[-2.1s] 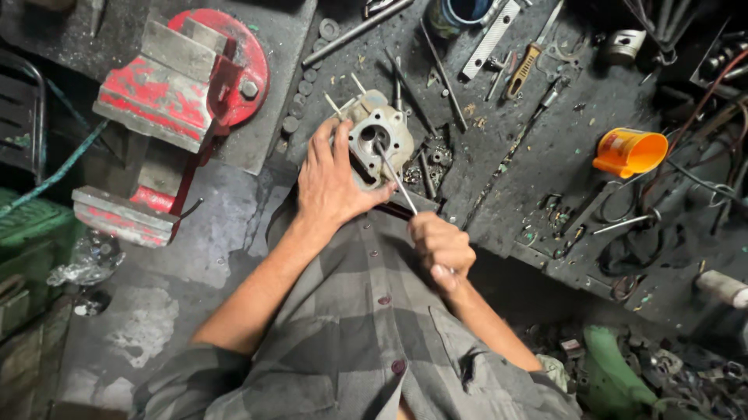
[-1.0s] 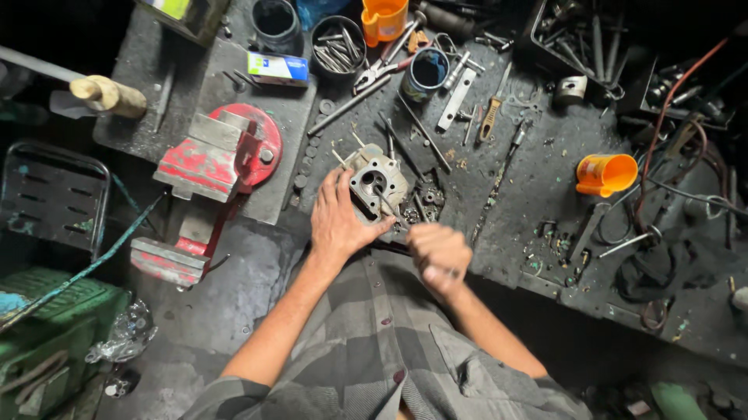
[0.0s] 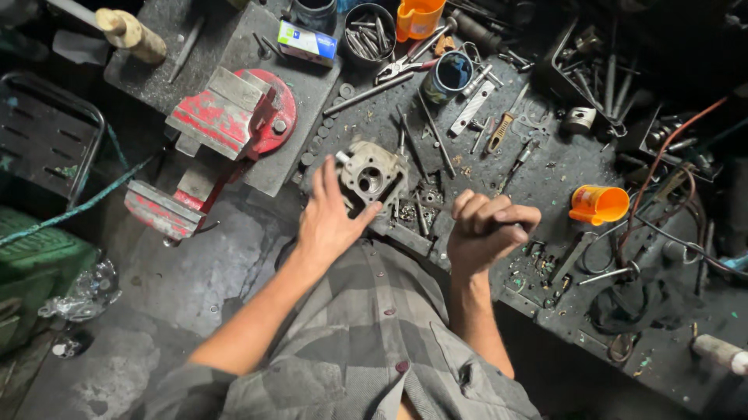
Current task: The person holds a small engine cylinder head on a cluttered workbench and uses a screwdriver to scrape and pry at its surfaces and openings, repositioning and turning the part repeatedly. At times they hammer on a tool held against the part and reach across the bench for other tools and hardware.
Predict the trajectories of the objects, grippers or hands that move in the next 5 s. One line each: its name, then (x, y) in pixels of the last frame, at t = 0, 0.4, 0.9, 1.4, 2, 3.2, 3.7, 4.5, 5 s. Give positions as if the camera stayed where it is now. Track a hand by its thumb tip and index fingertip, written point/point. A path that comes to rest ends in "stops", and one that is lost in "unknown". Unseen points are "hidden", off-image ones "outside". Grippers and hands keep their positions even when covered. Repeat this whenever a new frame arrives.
small metal engine cylinder head: (370, 177) (365, 177) (370, 182) (372, 180) (374, 180) (381, 169) (389, 180) stops
long green-handled screwdriver: (473, 218) (410, 183) (406, 170) (422, 166) (432, 188) (422, 193) (398, 196) (463, 203) (434, 176)
left hand: (377, 204)/(325, 153) (363, 212)/(346, 135) (382, 214)/(341, 155) (382, 211)/(345, 152) (382, 210)/(345, 151) (394, 195)/(366, 144) (398, 204)/(372, 158) (395, 198)/(374, 148) (398, 201)/(379, 154)
right hand: (524, 241)/(498, 215) (453, 193)/(432, 188) (470, 140)/(450, 151) (461, 150)/(450, 172) (484, 199)/(463, 210) (451, 226)/(443, 232) (400, 235)/(418, 237) (554, 276)/(506, 253) (509, 219)/(478, 225)

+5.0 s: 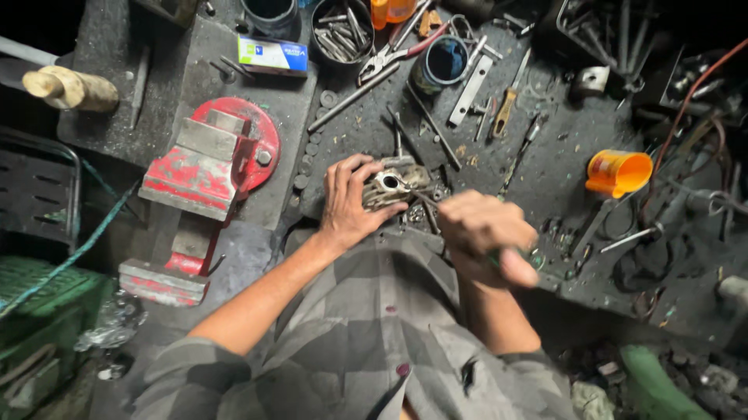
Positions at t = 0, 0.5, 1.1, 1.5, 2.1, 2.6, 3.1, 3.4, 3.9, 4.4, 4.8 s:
small metal engine cylinder head: (392, 184) (392, 185) (391, 186) (390, 185) (389, 187) (392, 191) (387, 191) (380, 191) (381, 166) (395, 157) (359, 190)
long green-handled screwdriver: (450, 217) (503, 252) (477, 236) (480, 216) (424, 193) (495, 204) (424, 163) (424, 183) (410, 187) (478, 205) (483, 204)
left hand: (405, 207)/(377, 163) (405, 208)/(376, 166) (406, 207)/(374, 166) (406, 208)/(374, 168) (406, 209)/(371, 169) (407, 212)/(373, 173) (404, 214)/(371, 174) (401, 214)/(367, 174) (388, 188)/(357, 131) (422, 182)/(396, 128) (380, 221)/(344, 181)
right hand: (549, 278)/(506, 259) (598, 345)/(541, 299) (579, 309)/(536, 274) (590, 295)/(539, 265) (519, 224)/(496, 226) (558, 234)/(525, 229) (505, 166)/(487, 195) (486, 196)/(470, 209) (403, 247)/(414, 236) (505, 246)/(491, 244) (528, 236)/(508, 238)

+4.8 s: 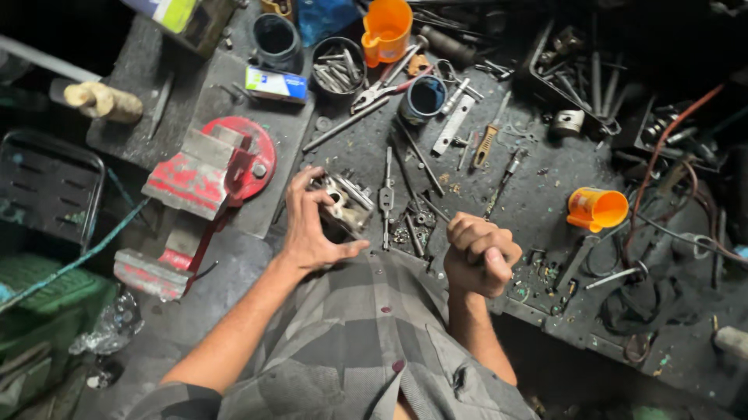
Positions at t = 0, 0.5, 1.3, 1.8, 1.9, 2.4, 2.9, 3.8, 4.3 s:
small metal engine cylinder head: (345, 208) (337, 226) (347, 219) (358, 208) (362, 203) (360, 201) (355, 171) (352, 159) (357, 160)
long green-handled screwdriver: (453, 225) (415, 251) (451, 235) (408, 227) (412, 230) (419, 233) (461, 266) (569, 353) (548, 342)
left hand: (363, 239)/(331, 198) (366, 251)/(318, 227) (373, 247)/(322, 203) (377, 235)/(339, 182) (386, 232)/(343, 175) (378, 226)/(360, 173) (379, 169)/(365, 135) (384, 142)/(376, 128) (388, 142)/(378, 129)
right hand: (491, 257)/(477, 259) (488, 299)/(469, 289) (527, 257)/(498, 252) (466, 254)/(455, 246) (456, 266)/(447, 255) (470, 261)/(453, 264) (473, 284)/(450, 282) (591, 381)/(570, 385) (576, 355)/(553, 361)

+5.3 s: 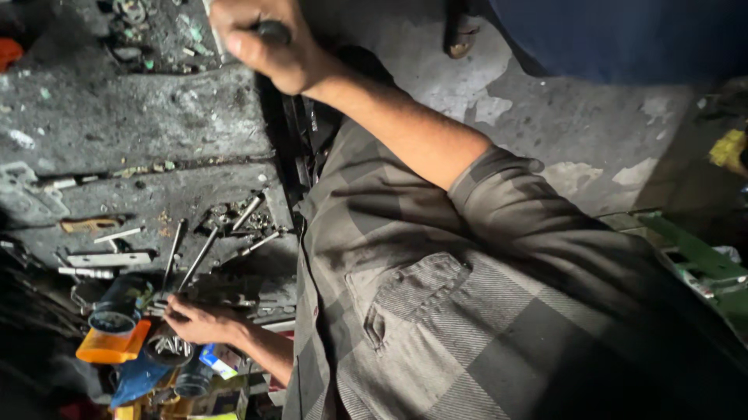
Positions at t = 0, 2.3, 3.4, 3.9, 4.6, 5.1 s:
small metal engine cylinder head: (216, 299) (224, 290) (263, 293) (285, 318) (269, 301) (267, 298)
long green-handled screwdriver: (259, 31) hidden (172, 314) (215, 291) (149, 367) (211, 401)
left hand: (168, 299)/(177, 298) (187, 281)/(191, 285) (281, 269)/(260, 297) (311, 296)/(264, 339) (291, 296)/(246, 308) (285, 296)/(243, 305)

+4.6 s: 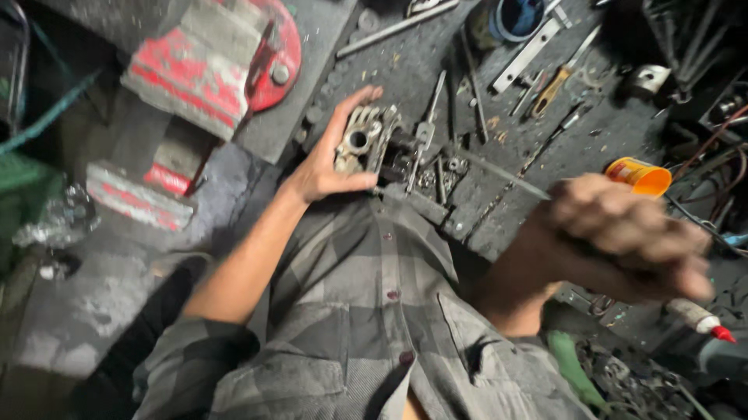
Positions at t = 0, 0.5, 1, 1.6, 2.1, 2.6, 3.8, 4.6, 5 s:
small metal engine cylinder head: (370, 142) (375, 143) (378, 140) (371, 138) (379, 140) (380, 140) (375, 156) (380, 163) (373, 169)
long green-handled screwdriver: (552, 198) (484, 205) (506, 193) (468, 190) (463, 181) (530, 186) (425, 198) (480, 227) (417, 212)
left hand: (371, 185)/(368, 91) (375, 179)/(373, 90) (381, 175)/(386, 92) (372, 172)/(382, 97) (382, 174)/(394, 100) (378, 171)/(388, 91) (365, 192)/(385, 94) (362, 197)/(404, 110) (379, 194)/(381, 131)
right hand: (713, 285)/(633, 254) (589, 262)/(550, 239) (624, 264)/(574, 236) (557, 260)/(525, 238) (603, 256)/(552, 230) (618, 227)/(574, 220) (523, 277)/(515, 246) (538, 294)/(514, 268) (455, 268)/(451, 254)

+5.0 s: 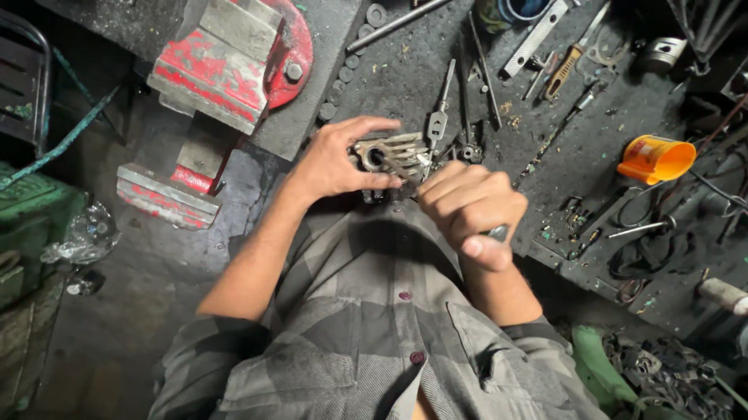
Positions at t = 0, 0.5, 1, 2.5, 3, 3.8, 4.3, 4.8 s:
small metal engine cylinder head: (388, 161) (392, 143) (398, 126) (390, 141) (390, 146) (387, 148) (389, 149) (389, 156)
long green-handled screwdriver: (438, 196) (475, 188) (472, 154) (485, 159) (489, 162) (502, 161) (440, 152) (498, 163)
left hand: (396, 185)/(394, 123) (410, 171)/(378, 59) (416, 148)/(381, 40) (401, 168)/(379, 82) (399, 177)/(376, 93) (394, 178)/(376, 92) (398, 179)/(383, 98) (400, 187)/(383, 104)
right hand: (481, 247)/(475, 237) (561, 255)/(551, 240) (544, 198)/(541, 197) (606, 205)/(577, 201) (582, 220)/(561, 209) (607, 203)/(581, 193) (513, 194)/(517, 188) (529, 182)/(526, 186)

